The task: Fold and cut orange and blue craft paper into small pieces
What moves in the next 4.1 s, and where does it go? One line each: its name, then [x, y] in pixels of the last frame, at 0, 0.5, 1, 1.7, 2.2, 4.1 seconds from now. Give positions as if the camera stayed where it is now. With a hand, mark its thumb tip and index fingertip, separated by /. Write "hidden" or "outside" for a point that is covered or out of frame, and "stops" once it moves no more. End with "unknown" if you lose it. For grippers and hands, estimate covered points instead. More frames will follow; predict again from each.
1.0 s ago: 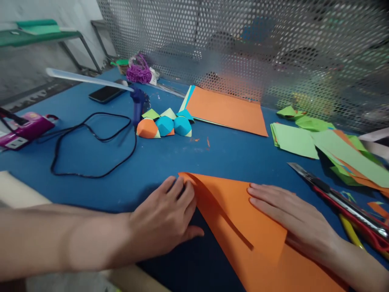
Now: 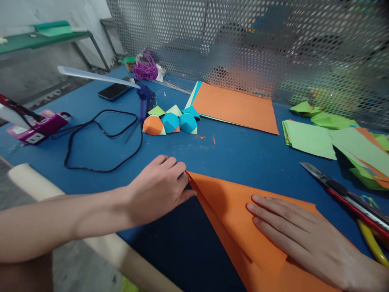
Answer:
orange paper sheet: [255, 234] [259, 239] [263, 245] [265, 246] [270, 251] [286, 258]
left hand: [195, 190]/[181, 183] [186, 170]/[185, 171] [183, 168]/[183, 173] [181, 167]/[183, 172] [185, 170]/[182, 175] [190, 170]/[185, 170]
right hand: [279, 235]/[248, 224] [274, 243]/[243, 229] [275, 251]/[238, 237] [273, 254]/[236, 243] [267, 253]/[246, 246] [274, 285]/[257, 270]

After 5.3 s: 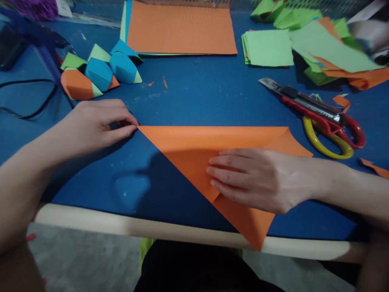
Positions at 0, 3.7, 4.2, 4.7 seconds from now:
orange paper sheet: [234, 167] [226, 162] stops
left hand: [136, 125]/[136, 130] [173, 181]/[176, 157] [174, 179]/[174, 153] [171, 174]/[163, 149]

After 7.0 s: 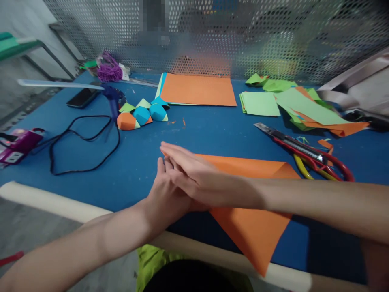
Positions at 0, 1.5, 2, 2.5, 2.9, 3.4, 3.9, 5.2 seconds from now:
orange paper sheet: [249, 199] [242, 193] [242, 193] [242, 193] [242, 192] [242, 192] [241, 193] [238, 191]
right hand: [169, 168]/[158, 151] [193, 165]/[178, 159] [193, 165]/[177, 160] [193, 165]/[178, 160] [192, 165]/[178, 160] [192, 166]/[178, 159] [190, 166]/[178, 159] [237, 178]/[235, 141]

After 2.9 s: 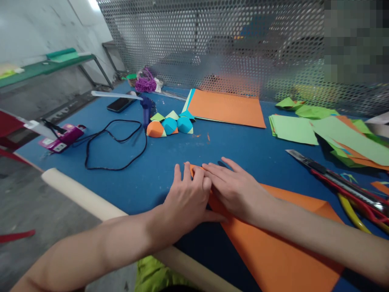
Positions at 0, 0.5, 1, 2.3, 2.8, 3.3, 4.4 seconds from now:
orange paper sheet: [275, 227] [275, 228] [273, 228] [271, 225] [274, 230] [267, 226] [280, 228]
left hand: [223, 219]/[203, 179] [222, 219]/[203, 180] [222, 219]/[203, 179] [221, 217]/[201, 183] [201, 196]/[210, 173] [215, 211]/[202, 169] [251, 243]/[245, 187]
right hand: [216, 183]/[200, 174] [216, 183]/[201, 173] [214, 184]/[201, 173] [271, 210]/[274, 168] [195, 224]/[198, 172] [244, 220]/[247, 178] [227, 230]/[219, 192]

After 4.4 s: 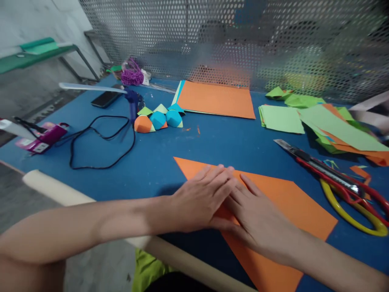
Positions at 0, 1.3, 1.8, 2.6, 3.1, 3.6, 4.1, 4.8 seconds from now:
orange paper sheet: [264, 215] [254, 213] [253, 214] [229, 209] [213, 165] [221, 144] hidden [286, 9]
left hand: [237, 231]/[232, 178] [203, 204]/[203, 174] [189, 188]/[185, 162] [233, 174]/[243, 162] [206, 134]/[204, 132] [212, 119]/[209, 112] [206, 76]/[194, 63] [231, 51]/[208, 35]
right hand: [215, 220]/[209, 185] [220, 208]/[224, 171] [287, 200]/[281, 175] [276, 189]/[271, 178] [308, 165]/[272, 172] [263, 195]/[256, 185] unknown

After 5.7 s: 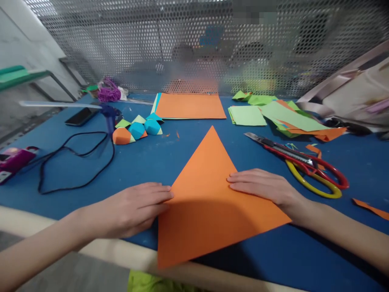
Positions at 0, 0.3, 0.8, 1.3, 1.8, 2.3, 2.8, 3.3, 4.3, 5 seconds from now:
orange paper sheet: [210, 203] [206, 182] [208, 170] [208, 176] [204, 172] [204, 173] [203, 173] [203, 171] stops
left hand: [152, 213]/[178, 211] [157, 223]/[177, 207] [167, 193]/[170, 186] [159, 204]/[160, 211] [160, 198]/[157, 203] [159, 200]/[155, 205] [158, 201]/[154, 207] [158, 202]/[154, 207] [159, 199]/[153, 206] [158, 198]/[151, 204]
right hand: [247, 202]/[229, 189] [242, 191]/[232, 191] [234, 176]/[232, 180] [234, 183]/[231, 185] [233, 182]/[232, 183] [230, 183]/[236, 187] [230, 183]/[235, 185] [231, 182]/[234, 184] [231, 175]/[248, 185] [231, 174]/[247, 183]

